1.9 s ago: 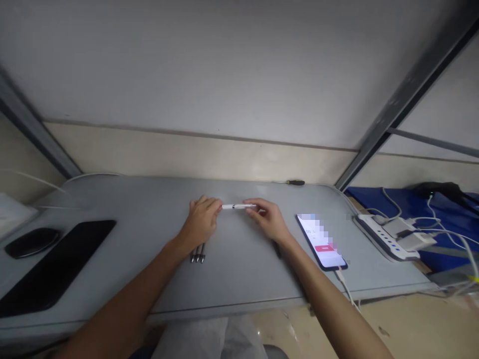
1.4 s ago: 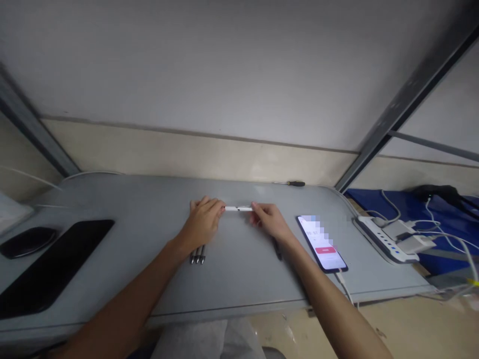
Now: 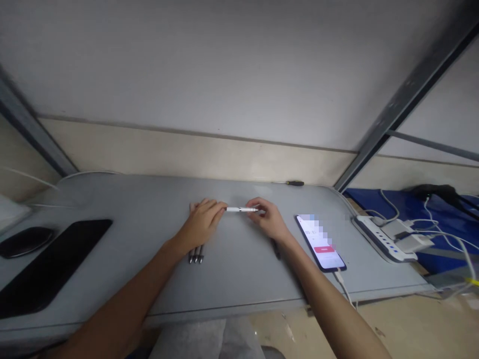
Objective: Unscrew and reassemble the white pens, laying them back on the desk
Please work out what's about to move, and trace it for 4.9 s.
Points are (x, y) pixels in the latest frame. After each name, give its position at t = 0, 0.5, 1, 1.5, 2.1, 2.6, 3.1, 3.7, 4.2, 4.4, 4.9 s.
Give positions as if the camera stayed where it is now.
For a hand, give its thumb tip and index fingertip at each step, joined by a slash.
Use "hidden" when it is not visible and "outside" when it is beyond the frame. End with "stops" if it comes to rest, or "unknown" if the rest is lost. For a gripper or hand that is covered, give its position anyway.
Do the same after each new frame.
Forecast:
left hand: (224, 209)/(228, 211) (224, 212)/(232, 209) (221, 210)/(228, 208) (222, 212)/(223, 213) (224, 214)/(225, 217) (225, 211)/(226, 213) (226, 212)/(227, 214) (225, 212)/(227, 214) (225, 213)/(227, 215) (224, 213)/(225, 216) (220, 213)/(220, 221)
right hand: (248, 212)/(247, 207) (259, 213)/(252, 210) (261, 212)/(254, 210) (253, 213)/(245, 210) (245, 216)/(243, 212) (249, 212)/(250, 214) (247, 212)/(249, 210) (246, 214)/(247, 211) (249, 209)/(251, 222) (246, 215)/(246, 216) (244, 215)/(244, 221)

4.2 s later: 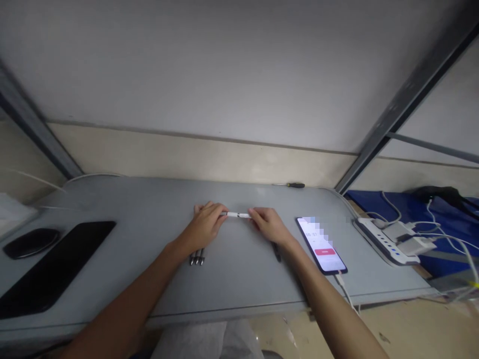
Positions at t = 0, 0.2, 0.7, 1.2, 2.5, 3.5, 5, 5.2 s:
white pen with grey grip: (235, 214) (234, 214) (233, 215) (270, 214) (271, 216) (278, 239) (281, 248) (281, 248)
white pen with grey grip: (203, 253) (203, 253) (203, 253) (203, 253) (203, 253) (203, 253) (203, 253) (207, 243)
left hand: (226, 216)/(228, 218) (225, 215)/(226, 219) (221, 216)/(221, 223) (225, 214)/(228, 211) (223, 213)/(224, 212) (221, 216)/(222, 219) (216, 219)/(216, 215) (217, 222)/(218, 219)
right hand: (249, 212)/(252, 225) (246, 218)/(247, 218) (244, 217)/(245, 224) (268, 195)/(265, 199) (271, 195)/(272, 190) (273, 214)/(272, 212) (267, 213)/(269, 208) (262, 211)/(262, 208)

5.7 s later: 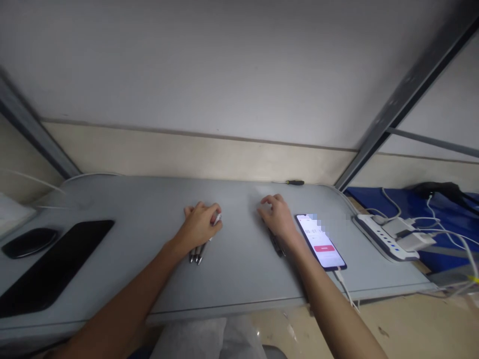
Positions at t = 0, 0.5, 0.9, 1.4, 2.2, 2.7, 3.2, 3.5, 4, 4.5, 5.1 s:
white pen with grey grip: (207, 239) (208, 240) (208, 241) (209, 238) (209, 240) (208, 240) (214, 237) (225, 236) (235, 212) stops
left hand: (218, 221)/(220, 217) (221, 225)/(221, 218) (220, 225)/(220, 219) (220, 225)/(221, 219) (219, 226)/(220, 219) (218, 226)/(221, 219) (224, 226)/(228, 217) (233, 226)/(234, 218) (228, 216)/(229, 214) (225, 211)/(226, 207) (227, 212)/(226, 209)
right hand: (261, 209)/(260, 204) (269, 215)/(265, 209) (270, 216)/(265, 210) (269, 216)/(266, 211) (267, 217)/(266, 211) (265, 214)/(267, 207) (243, 225)/(238, 207) (239, 223)/(236, 222) (263, 194)/(255, 205) (258, 197)/(249, 207) (251, 208)/(247, 212)

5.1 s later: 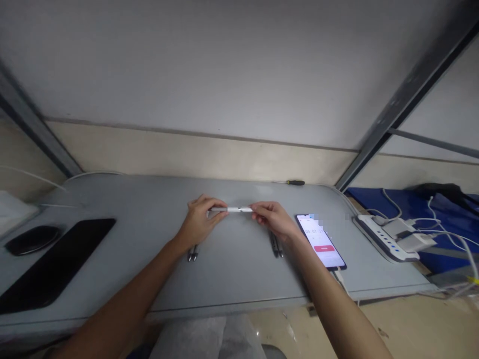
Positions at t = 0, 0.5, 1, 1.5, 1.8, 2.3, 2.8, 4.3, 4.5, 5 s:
left hand: (228, 212)/(226, 208) (225, 209)/(225, 213) (220, 209)/(220, 217) (221, 209)/(220, 217) (223, 210)/(223, 217) (223, 210)/(221, 219) (225, 212)/(224, 218) (224, 212)/(230, 211) stops
right hand: (251, 207)/(248, 212) (248, 207)/(248, 223) (247, 210)/(248, 213) (246, 211)/(245, 211) (246, 212)/(246, 209) (248, 209)/(249, 222) (248, 214)/(249, 211) (258, 213)/(251, 210) (262, 211)/(255, 207) (256, 211)/(248, 207)

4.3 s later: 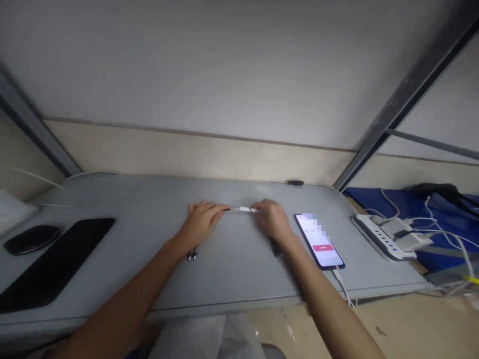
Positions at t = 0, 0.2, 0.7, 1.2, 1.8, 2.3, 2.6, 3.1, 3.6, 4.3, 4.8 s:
right hand: (257, 213)/(250, 210) (262, 211)/(254, 207) (255, 211)/(248, 208) (256, 212)/(247, 207) (250, 213)/(243, 210) (250, 213)/(244, 209) (247, 216)/(241, 213) (246, 218)/(242, 216) (244, 214)/(242, 210) (246, 211)/(247, 214) (245, 212)/(249, 220)

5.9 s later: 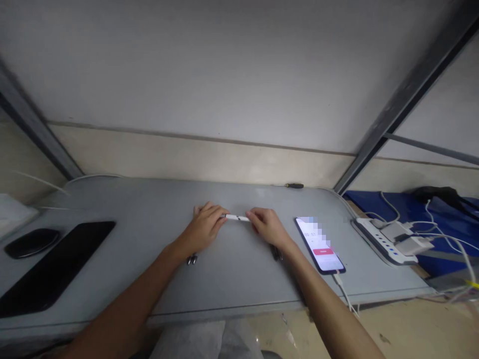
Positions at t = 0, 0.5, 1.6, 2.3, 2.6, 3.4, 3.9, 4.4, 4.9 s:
white pen with grey grip: (234, 216) (233, 218) (251, 215) (260, 218) (262, 218) (259, 220) (261, 228) (269, 248) (267, 248)
left hand: (227, 218)/(229, 219) (225, 217)/(225, 222) (232, 227)/(230, 223) (222, 216)/(221, 219) (217, 213)/(218, 216) (215, 214)/(217, 215) (216, 216)/(218, 218) (216, 220)/(217, 221) (213, 219)/(215, 216)
right hand: (247, 213)/(251, 227) (244, 217)/(247, 231) (259, 200)/(255, 205) (263, 199)/(262, 191) (263, 199)/(261, 192) (258, 203)/(258, 193) (254, 214)/(254, 202) (256, 220)/(256, 208) (262, 220)/(259, 205)

